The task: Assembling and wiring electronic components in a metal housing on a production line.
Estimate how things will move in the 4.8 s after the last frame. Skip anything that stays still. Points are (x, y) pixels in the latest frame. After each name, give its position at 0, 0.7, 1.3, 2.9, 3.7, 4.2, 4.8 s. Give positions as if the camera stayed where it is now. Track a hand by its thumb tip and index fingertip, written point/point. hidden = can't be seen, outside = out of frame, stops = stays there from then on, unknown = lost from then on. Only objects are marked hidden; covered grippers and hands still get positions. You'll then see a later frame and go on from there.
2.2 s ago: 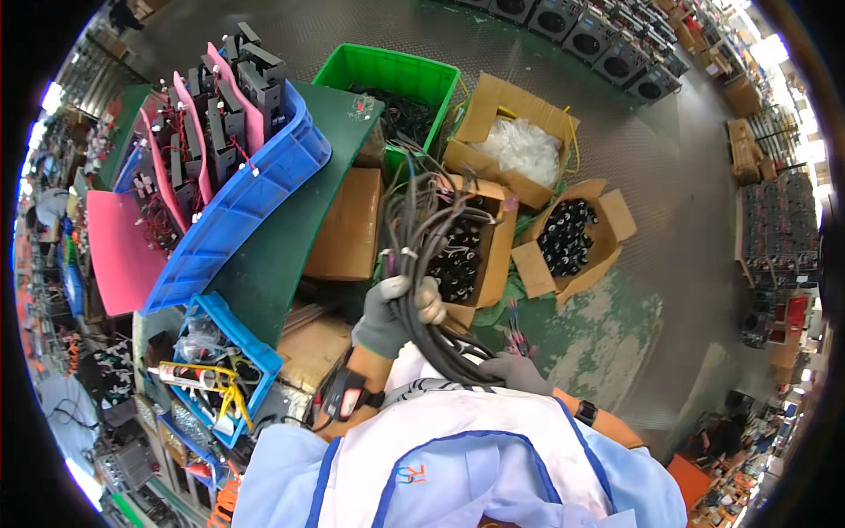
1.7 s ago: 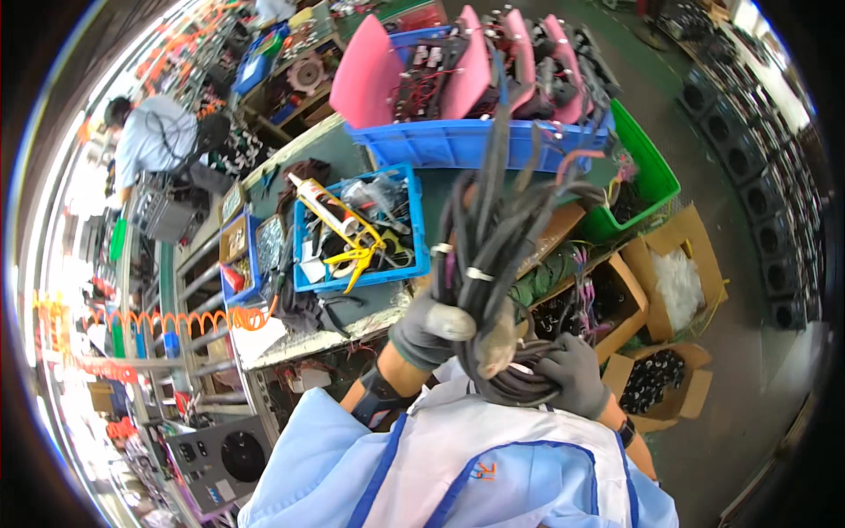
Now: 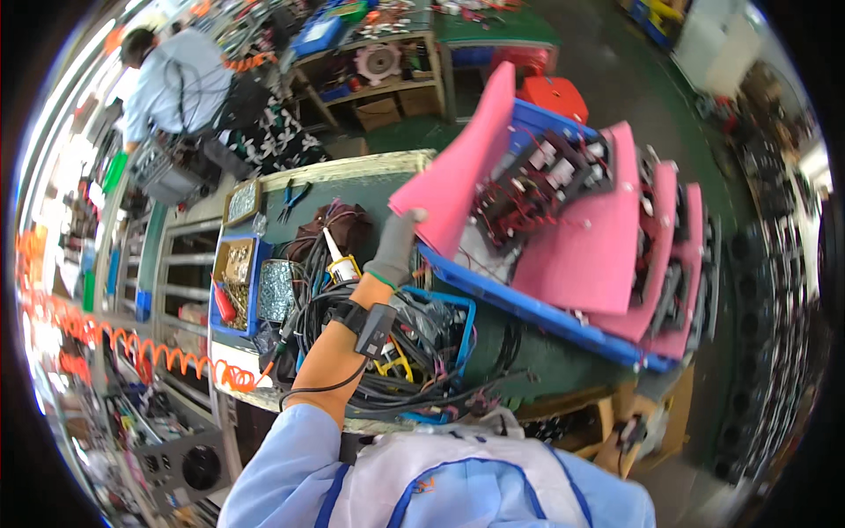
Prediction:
large blue bin with pink foam and parts: (561, 238) (492, 184) (445, 181) (429, 169) stops
light blue tool tray with caulking gun: (409, 343) (409, 343) (409, 343) (414, 321) (409, 322) stops
short black cable with ring terminals: hidden hidden hidden hidden hidden (573, 311) (283, 436)
left hand: (421, 212)/(423, 204) (382, 186)/(369, 178) (303, 205)/(297, 194) (355, 354)/(369, 348) (374, 358)/(386, 354) (372, 369)/(380, 368) (318, 465)/(323, 461)
right hand: (677, 350)/(681, 337) (647, 270)/(647, 261) (589, 212)/(589, 208) (537, 306)/(547, 264) (556, 283)/(560, 267) (570, 329)/(589, 310) (262, 422)/(262, 402)

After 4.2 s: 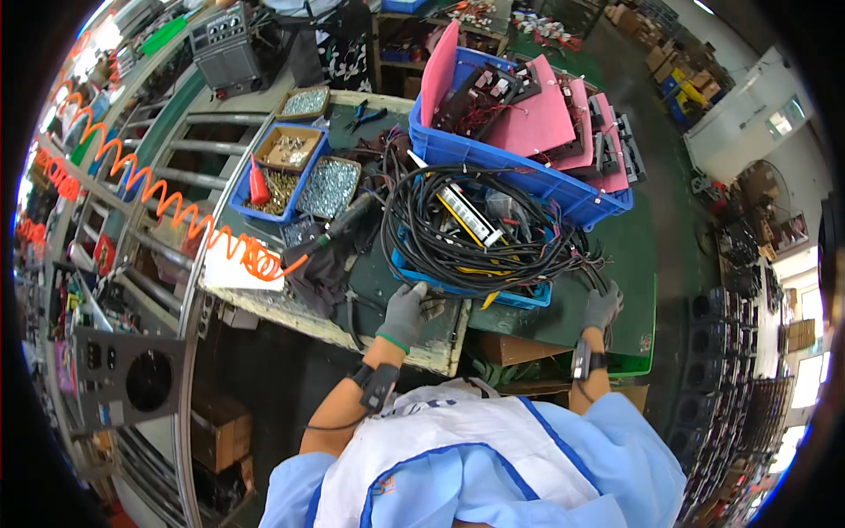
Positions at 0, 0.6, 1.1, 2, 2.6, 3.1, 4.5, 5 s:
short black cable with ring terminals: (594, 277) (312, 334) (248, 408) (145, 469) (149, 441) (144, 407) (171, 341) (160, 312)
pneumatic screwdriver with orange hose: (341, 224) (341, 224) (341, 224) (378, 216) (266, 244) (126, 300) (109, 322) (123, 321)
left hand: (423, 283)/(429, 285) (326, 389)/(333, 385) (225, 414)/(241, 410) (111, 461)/(122, 459) (96, 430)/(104, 424) (97, 409)/(103, 397) (166, 324)/(176, 335) (125, 278)/(134, 274)
right hand: (591, 291)/(605, 280) (326, 291)/(322, 272) (318, 425)/(310, 401) (386, 199)/(399, 210) (311, 244)/(295, 257) (161, 269)/(157, 303) (133, 318)/(136, 301) (150, 328)/(155, 307)

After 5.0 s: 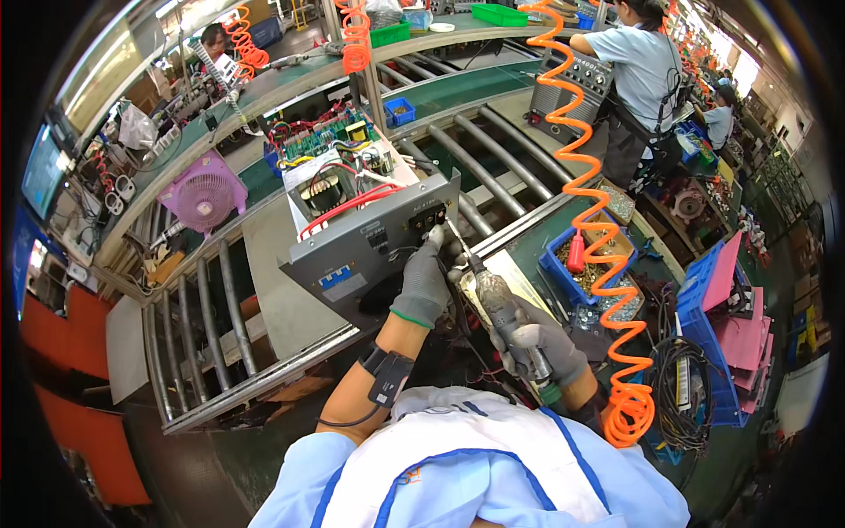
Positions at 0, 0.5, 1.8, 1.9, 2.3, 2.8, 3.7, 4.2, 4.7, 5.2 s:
short black cable with ring terminals: (458, 297) (462, 296) (455, 302) (455, 303) hidden hidden (445, 308) (449, 312) (467, 314) (467, 312)
pneumatic screwdriver with orange hose: (504, 310) (507, 284) (494, 302) (493, 302) (619, 350) (676, 332) (497, 320) (516, 345) (545, 347) (550, 327)
left hand: (436, 227)/(450, 234) (443, 230)/(454, 224) (427, 230)/(444, 231) (430, 229)/(443, 230) (384, 202)/(408, 212) (407, 228)/(413, 235) (419, 236)/(428, 243) (404, 238)/(421, 247) (417, 232)/(428, 261) (426, 240)/(438, 260)
right hand: (519, 337)/(492, 302) (516, 342)/(491, 303) (504, 351)/(481, 306) (501, 349)/(482, 304) (467, 328)/(455, 313) (508, 379)/(476, 341) (490, 353)/(465, 307) (527, 376)/(496, 336) (538, 386)/(506, 338) (533, 370)/(500, 319)

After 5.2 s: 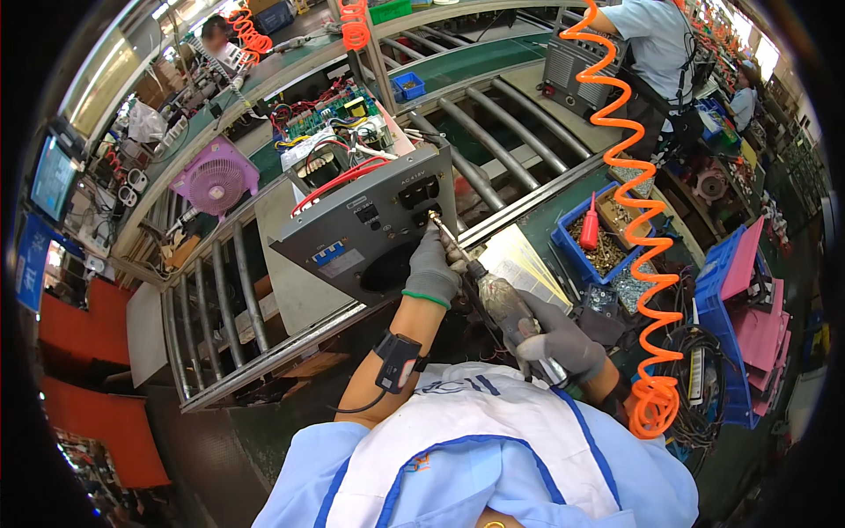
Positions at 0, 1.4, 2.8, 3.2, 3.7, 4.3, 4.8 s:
short black cable with ring terminals: (469, 290) (460, 273) (453, 262) (457, 263) stops
pneumatic screwdriver with orange hose: (512, 317) (519, 311) (513, 341) (518, 338) (509, 330) (523, 311) (512, 299)
left hand: (428, 215)/(439, 236) (439, 247)/(443, 241) (421, 250)/(434, 248) (433, 246)/(439, 249) (427, 240)/(429, 235) (434, 209)/(434, 206) (432, 213)/(434, 214)
right hand: (527, 356)/(498, 299) (529, 349)/(510, 300) (529, 380)/(511, 329) (531, 376)/(512, 331) (522, 369)/(504, 323) (538, 356)/(515, 297) (531, 336)/(503, 292)

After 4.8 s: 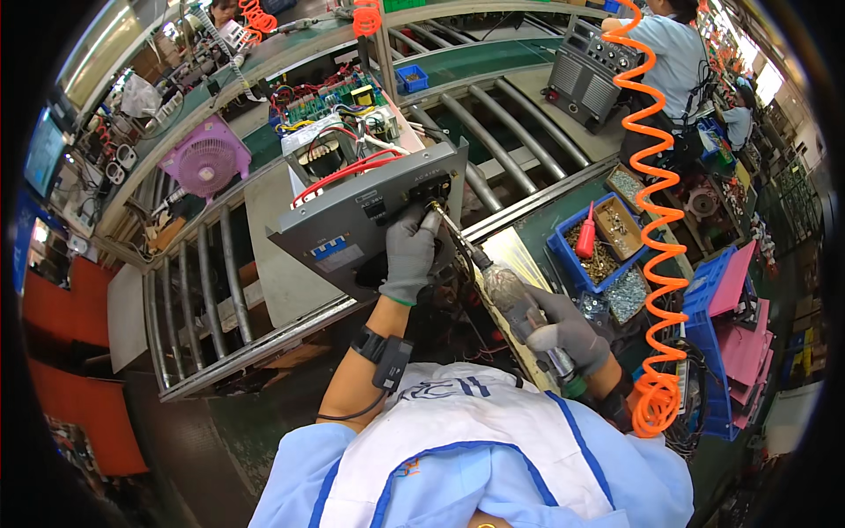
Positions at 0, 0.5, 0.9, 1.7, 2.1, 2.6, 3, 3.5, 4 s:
pneumatic screwdriver with orange hose: (518, 306) (505, 301) (492, 300) (497, 343) (496, 333) (505, 334) (507, 335) (516, 326) (506, 313)
left hand: (437, 212)/(438, 212) (438, 219)/(435, 223) (421, 251)/(427, 245) (416, 235)/(425, 230) (430, 239)/(433, 232) (426, 229)/(439, 228) (436, 235)/(441, 230) (429, 223)/(424, 211) (429, 211)/(432, 206)
right hand: (538, 345)/(507, 298) (513, 337)/(492, 289) (495, 337)/(484, 288) (506, 385)/(494, 340) (500, 379)/(503, 321) (515, 383)/(508, 320) (513, 381)/(507, 315) (529, 382)/(519, 308) (512, 361)/(502, 292)

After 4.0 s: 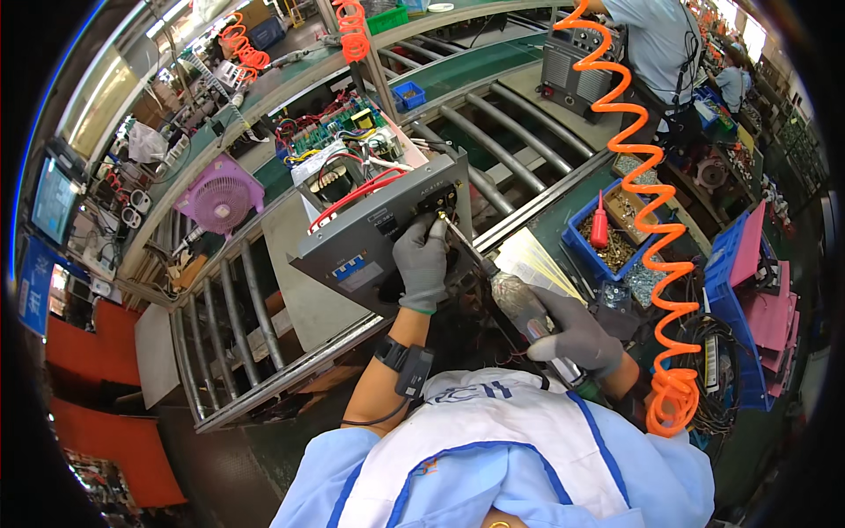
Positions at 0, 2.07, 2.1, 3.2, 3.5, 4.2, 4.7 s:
short black cable with ring terminals: (473, 267) (462, 247) (462, 247) hidden hidden hidden hidden
pneumatic screwdriver with orange hose: (526, 310) (651, 333) stops
gray metal housing with electronics: (367, 205) (367, 205) (367, 205) (303, 208) (307, 190) (335, 168) (335, 168)
left hand: (440, 221)/(442, 216) (279, 275)/(281, 265) (277, 270)/(281, 261) (214, 201)/(221, 206) (233, 184)/(235, 189) (411, 177)/(402, 167) (698, 299)/(698, 295)
right hand: (535, 356)/(519, 290) (690, 293)/(686, 298) (707, 278)/(701, 285) (280, 308)/(276, 264) (292, 311)/(273, 265) (676, 364)/(701, 367) (659, 374)/(675, 362)

